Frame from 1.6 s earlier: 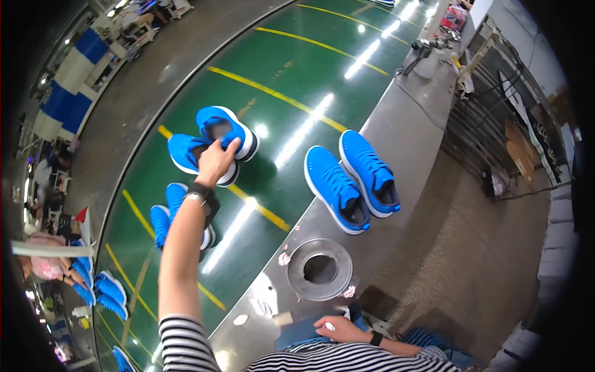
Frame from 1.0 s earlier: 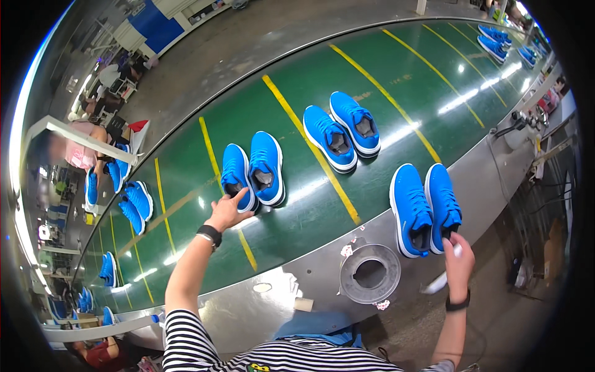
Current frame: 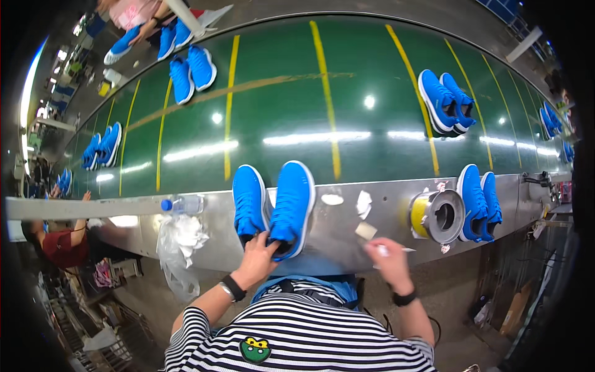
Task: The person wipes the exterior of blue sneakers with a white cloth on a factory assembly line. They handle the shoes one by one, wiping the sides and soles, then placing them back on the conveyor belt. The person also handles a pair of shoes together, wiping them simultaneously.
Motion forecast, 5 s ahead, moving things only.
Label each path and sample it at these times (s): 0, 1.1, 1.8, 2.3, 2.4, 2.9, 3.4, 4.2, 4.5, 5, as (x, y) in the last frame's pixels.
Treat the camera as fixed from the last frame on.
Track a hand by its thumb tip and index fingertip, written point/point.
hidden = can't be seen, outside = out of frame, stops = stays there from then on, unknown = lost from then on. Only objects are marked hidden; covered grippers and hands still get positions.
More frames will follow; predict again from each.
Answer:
blue sneaker with white sole: (249, 205) (261, 221) (262, 223) (255, 230) (254, 231) (230, 234) (230, 232) (241, 231) (237, 236) (237, 236)
blue sneaker with white sole: (292, 208) (312, 218) (322, 229) (326, 232) (324, 232) (305, 232) (272, 219) (281, 223) stops
white cloth: (386, 251) (347, 221) (347, 221) (347, 221) (347, 221) (347, 221) (347, 221) (345, 229) (344, 229) (329, 234)
left hand: (279, 260)/(280, 243) (262, 237)/(265, 226) (255, 232)/(263, 220) (250, 237)/(258, 228) (248, 238)/(255, 230) (230, 245)/(231, 221) (245, 247)/(229, 219) (237, 232)/(230, 220) (232, 239)/(230, 231) (234, 239)/(231, 229)
right hand: (368, 248)/(369, 246) (323, 244)/(324, 227) (326, 253)/(329, 235) (331, 256)/(333, 237) (329, 256)/(331, 237) (317, 254)/(326, 226) (287, 249)/(295, 219) (366, 220)/(368, 216) (370, 207)/(371, 203) (339, 200)/(341, 193)

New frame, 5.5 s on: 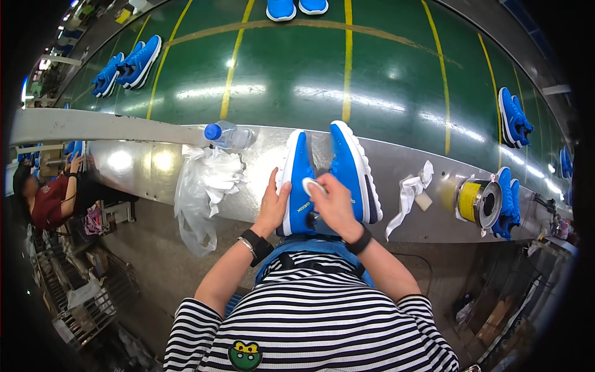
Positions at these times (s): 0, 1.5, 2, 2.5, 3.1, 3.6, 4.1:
blue sneaker with white sole: (297, 184) (298, 182) (299, 188) (285, 187) (282, 183) (276, 181) (301, 185)
white cloth: (405, 200) (405, 200) (405, 200) (404, 196) (488, 219) (481, 208) (349, 210)
small oval white pad: (311, 187) (302, 187) (384, 202) (414, 199) (441, 195) stops
left hand: (288, 183)/(275, 170) (294, 195)/(281, 174) (289, 192)/(280, 174) (272, 186)/(268, 177) (269, 181)/(266, 174) (265, 182)/(263, 175) (291, 183)/(281, 167)
right hand: (314, 184)/(317, 185) (306, 179)/(311, 190) (387, 200)/(385, 202) (406, 189)/(414, 182) (484, 212)/(486, 210) (478, 207)/(481, 204) (351, 207)/(356, 201)

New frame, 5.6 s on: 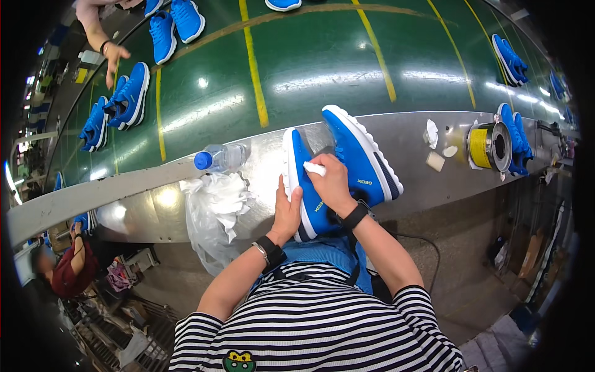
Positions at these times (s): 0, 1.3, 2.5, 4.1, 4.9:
blue sneaker with white sole: (305, 186) (302, 187) (291, 184) (301, 188) (321, 155)
blue sneaker with white sole: (361, 158) (361, 158) (361, 158) (395, 156) (411, 150)
white cloth: (315, 169) (311, 177) (299, 209) (446, 152) (446, 152)
left hand: (298, 189)/(282, 176) (295, 191)/(282, 177) (272, 193)/(282, 193) (309, 223)/(274, 186) (306, 173)/(314, 165)
right hand: (309, 169)/(312, 166) (308, 176)/(305, 170) (298, 208)/(295, 202) (405, 155)/(375, 163) (418, 154)/(384, 154)

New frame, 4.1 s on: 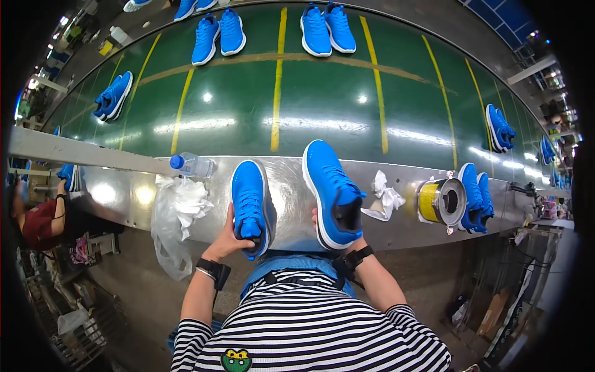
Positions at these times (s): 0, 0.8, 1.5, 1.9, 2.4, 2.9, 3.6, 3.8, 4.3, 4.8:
blue sneaker with white sole: (250, 207) (269, 182) (262, 182) stops
blue sneaker with white sole: (333, 195) (347, 186) (356, 188) (325, 236) (298, 227) (301, 226) (304, 227) (303, 227) (324, 215) (319, 197)
white cloth: (385, 203) (385, 203) (385, 203) (385, 203) (382, 206) (329, 214) (330, 214) (333, 215) (392, 201) (391, 202)
left hand: (250, 240)/(231, 202) (255, 194)/(264, 190) (260, 201)/(252, 146) (314, 246)/(323, 209) (301, 226)/(281, 212) (308, 224)/(284, 211) (310, 225)/(288, 214) (308, 224)/(289, 214) (325, 216)/(318, 198) (312, 204)/(340, 195)
right hand: (348, 198)/(319, 200) (356, 197)/(324, 192) (368, 193)/(339, 192) (366, 217)/(360, 213) (386, 198)/(389, 194) (324, 218)/(331, 218) (326, 217)/(335, 219) (328, 218)/(336, 221) (407, 196)/(408, 191) (353, 219)/(357, 197)

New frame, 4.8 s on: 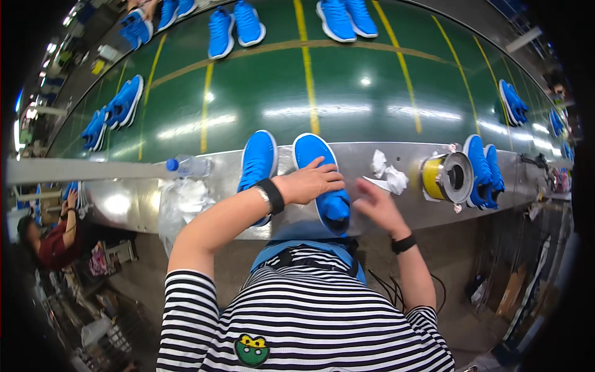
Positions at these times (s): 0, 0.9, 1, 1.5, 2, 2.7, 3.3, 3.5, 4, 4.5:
blue sneaker with white sole: (258, 170) (284, 157) (287, 155) (290, 157) (282, 171) (280, 178) (278, 186) (276, 186) (274, 175) (271, 178)
blue sneaker with white sole: (322, 182) (321, 154) (324, 153) (329, 153) (341, 164) (344, 170) (338, 174) (338, 175) (329, 172) (321, 174)
left hand: (314, 190)/(341, 178) (275, 145)/(276, 147) (277, 141)/(277, 145) (284, 148)/(284, 148) (265, 201)/(275, 176) (256, 201)/(269, 186) (253, 212)/(266, 198) (253, 216)/(267, 195) (261, 214)/(253, 172) (260, 212)/(244, 178)
right hand: (357, 202)/(361, 180) (333, 139)/(325, 147) (337, 136)/(327, 146) (342, 146)/(335, 146) (356, 189)/(345, 181) (360, 189)/(349, 179) (354, 192)/(344, 186) (355, 193)/(346, 185) (343, 200)/(350, 174) (338, 203)/(343, 178)

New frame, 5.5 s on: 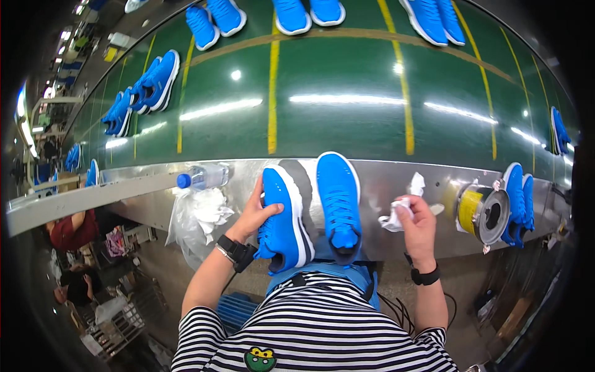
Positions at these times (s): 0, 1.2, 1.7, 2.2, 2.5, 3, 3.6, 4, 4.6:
blue sneaker with white sole: (284, 219) (290, 216) (290, 216) (291, 216) (289, 216) (285, 217) (284, 216) (293, 212) (319, 192)
blue sneaker with white sole: (339, 205) (339, 205) (339, 205) (339, 205) (339, 205) (339, 205) (339, 205) (339, 205) (367, 179)
white cloth: (396, 215) (316, 179) (315, 174) (321, 176) (312, 162) (301, 169) (360, 227) (395, 194) (395, 194)
left hand: (282, 206)/(267, 173) (296, 206)/(270, 174) (296, 205)/(271, 174) (297, 205)/(272, 175) (293, 206)/(270, 174) (287, 207)/(269, 174) (285, 205)/(271, 172) (299, 195)/(274, 166) (292, 165)/(280, 150)
right hand: (398, 207)/(397, 203) (304, 182)/(311, 176) (302, 176)/(308, 171) (305, 181)/(311, 173) (299, 161)/(306, 158) (289, 174)/(289, 169) (348, 204)/(348, 199) (369, 240)/(370, 226) (339, 247)/(344, 220)

